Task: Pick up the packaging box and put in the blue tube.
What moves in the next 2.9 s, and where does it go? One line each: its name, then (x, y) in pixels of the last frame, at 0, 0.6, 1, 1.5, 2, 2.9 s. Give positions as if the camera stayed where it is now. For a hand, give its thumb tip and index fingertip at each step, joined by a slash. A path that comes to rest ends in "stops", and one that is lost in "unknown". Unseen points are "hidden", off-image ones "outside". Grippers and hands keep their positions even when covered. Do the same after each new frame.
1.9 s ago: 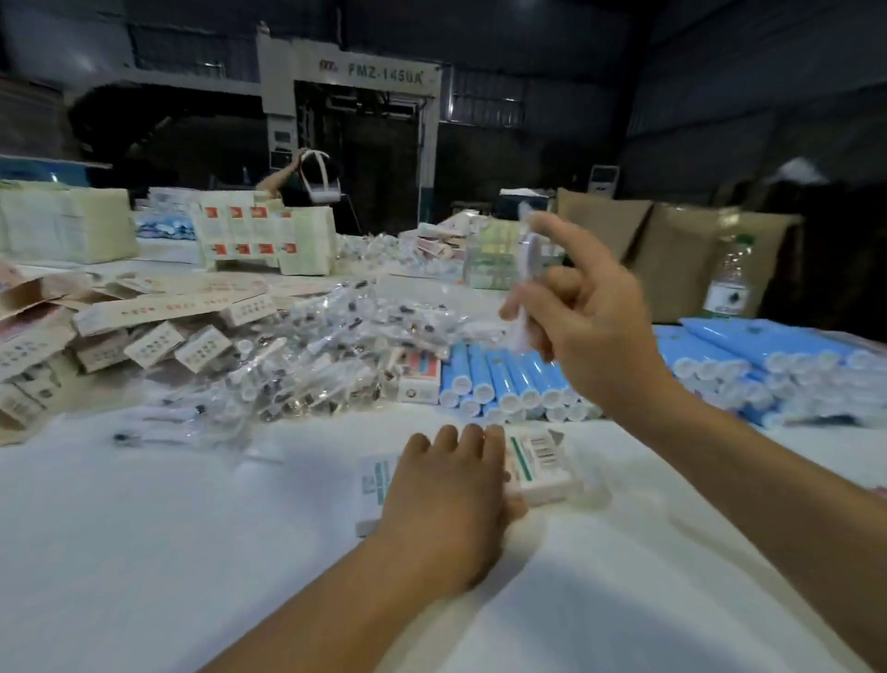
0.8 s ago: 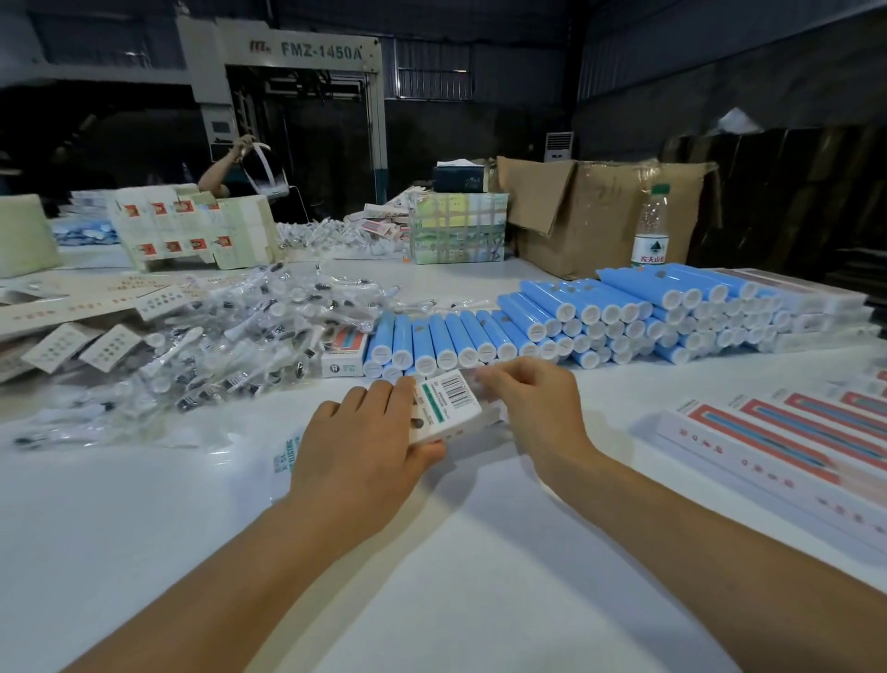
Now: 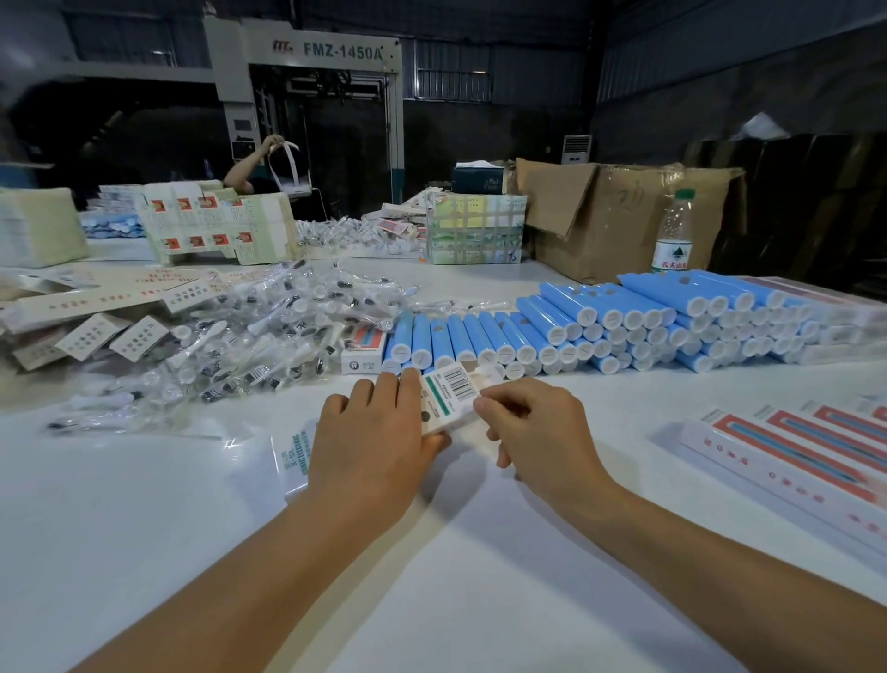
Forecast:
white printed packaging box: (388, 427) (393, 437) (409, 426) (405, 435) (407, 424) (395, 423)
left hand: (447, 413)/(413, 350) (466, 430)/(431, 359) (466, 418)/(426, 345) (489, 438)/(452, 358) (448, 453)/(419, 387) (461, 415)/(425, 340)
right hand: (478, 396)/(473, 412) (486, 396)/(473, 419) (499, 354)/(484, 367) (480, 384)/(477, 386) (499, 383)/(471, 378) (482, 386)/(483, 383)

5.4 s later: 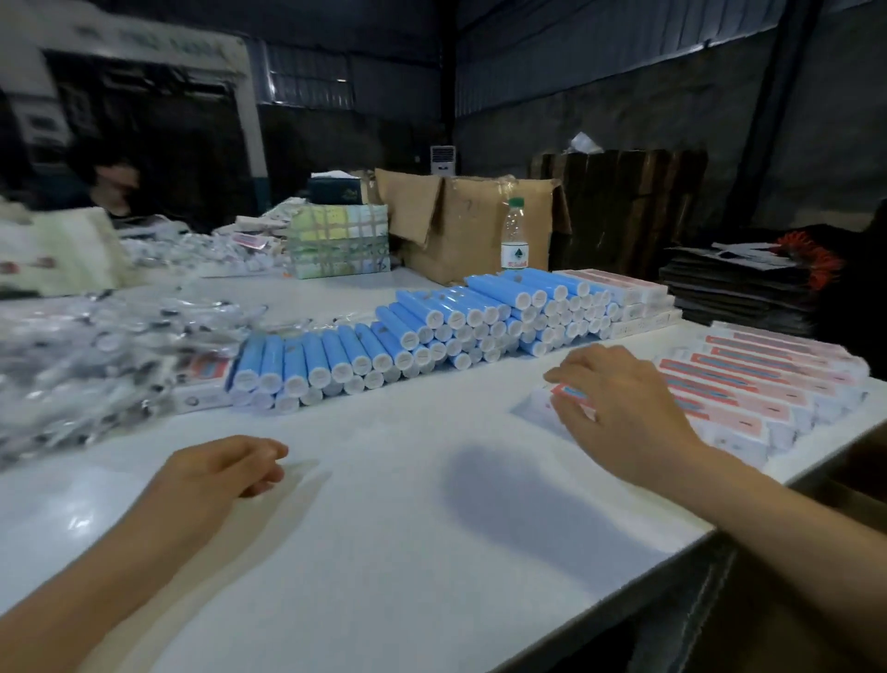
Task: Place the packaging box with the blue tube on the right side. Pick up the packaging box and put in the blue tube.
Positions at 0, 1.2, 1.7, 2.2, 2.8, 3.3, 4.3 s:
white printed packaging box: (644, 427) hidden hidden hidden (592, 419) stops
white printed packaging box: hidden hidden hidden outside (270, 444) (251, 473) (257, 476)

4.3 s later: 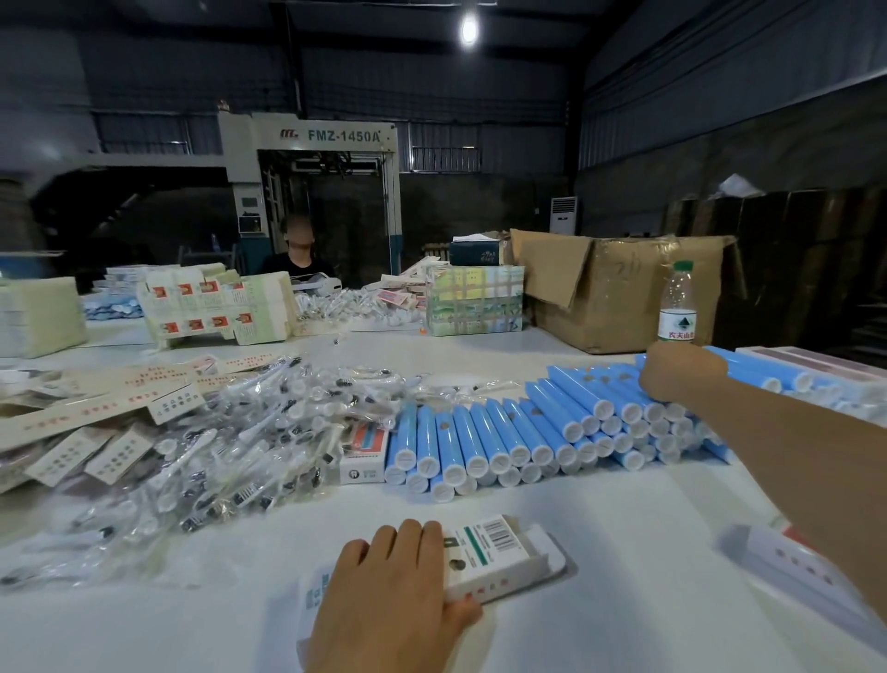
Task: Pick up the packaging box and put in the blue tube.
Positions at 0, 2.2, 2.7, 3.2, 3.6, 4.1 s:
white printed packaging box: (427, 583) hidden hidden (413, 564) (414, 560) (420, 568)
brush head in clear wrapper: hidden hidden (128, 447) (373, 391) (563, 471) (526, 507)
right hand: (657, 374)/(659, 374) (242, 454)/(240, 465) (153, 475)/(145, 460) (376, 365)/(371, 329) (595, 441)/(599, 435) (534, 478)/(522, 494)

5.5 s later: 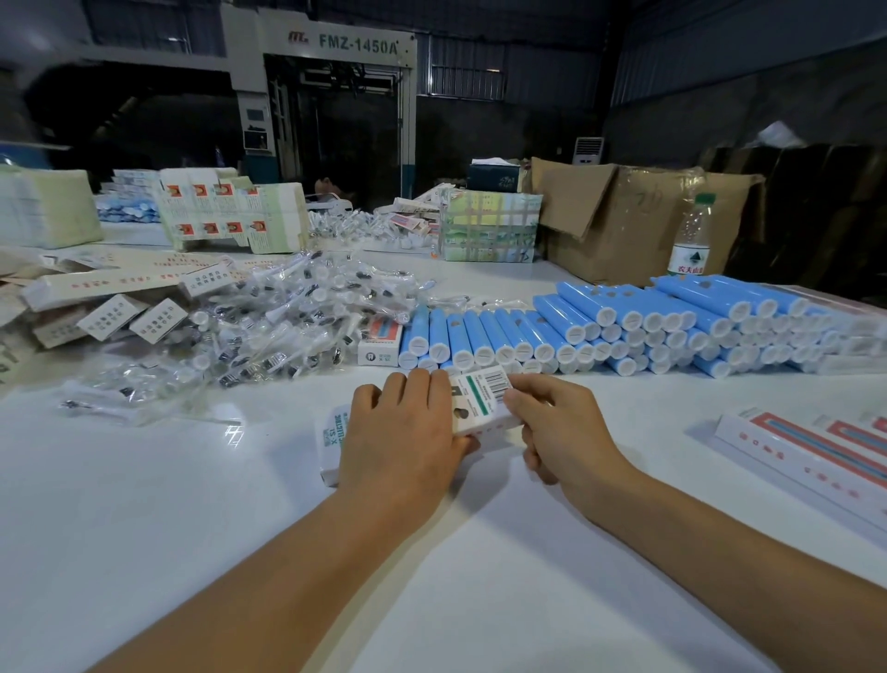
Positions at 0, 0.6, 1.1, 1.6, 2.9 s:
white printed packaging box: (419, 420) (436, 414) (430, 421) (433, 413) (419, 426)
left hand: (478, 414)/(442, 353) (490, 408)/(449, 347) (484, 449)/(442, 393) (475, 440)/(436, 377) (468, 467)/(432, 400)
right hand: (509, 391)/(498, 378) (514, 358)/(491, 367) (509, 368)/(502, 382) (527, 373)/(500, 369) (511, 385)/(506, 377)

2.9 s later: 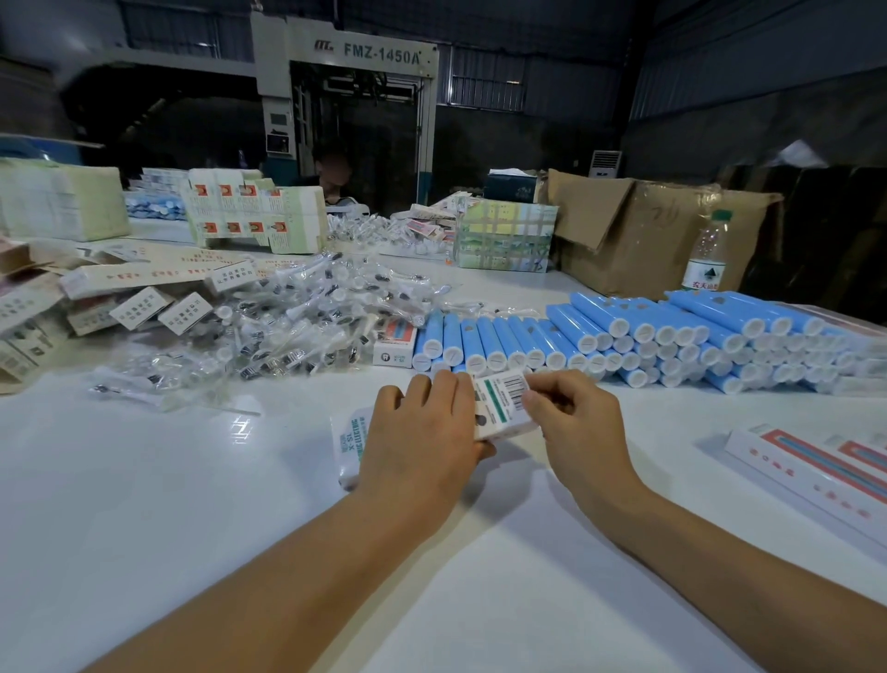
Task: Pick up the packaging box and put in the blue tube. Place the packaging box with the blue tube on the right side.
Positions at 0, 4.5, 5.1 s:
white printed packaging box: (432, 425) hidden (881, 487)

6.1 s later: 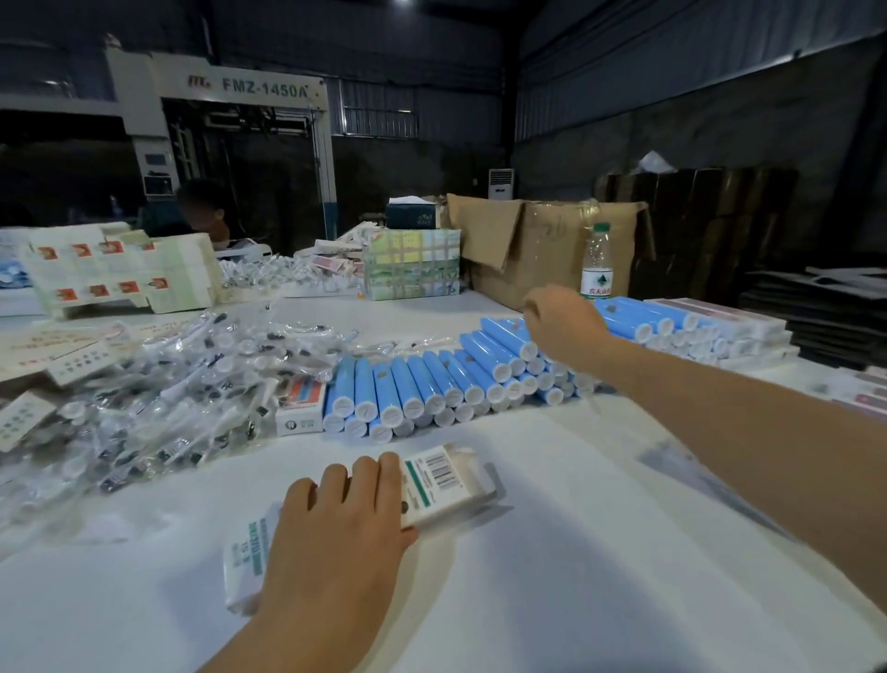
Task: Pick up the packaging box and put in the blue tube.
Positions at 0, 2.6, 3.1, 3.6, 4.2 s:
white printed packaging box: (360, 520) hidden hidden (323, 490) (330, 480)
brush head in clear wrapper: hidden outside outside (349, 358) (435, 413)
right hand: (538, 309)/(533, 316) outside outside (371, 333)/(372, 326) (449, 400)/(447, 400)

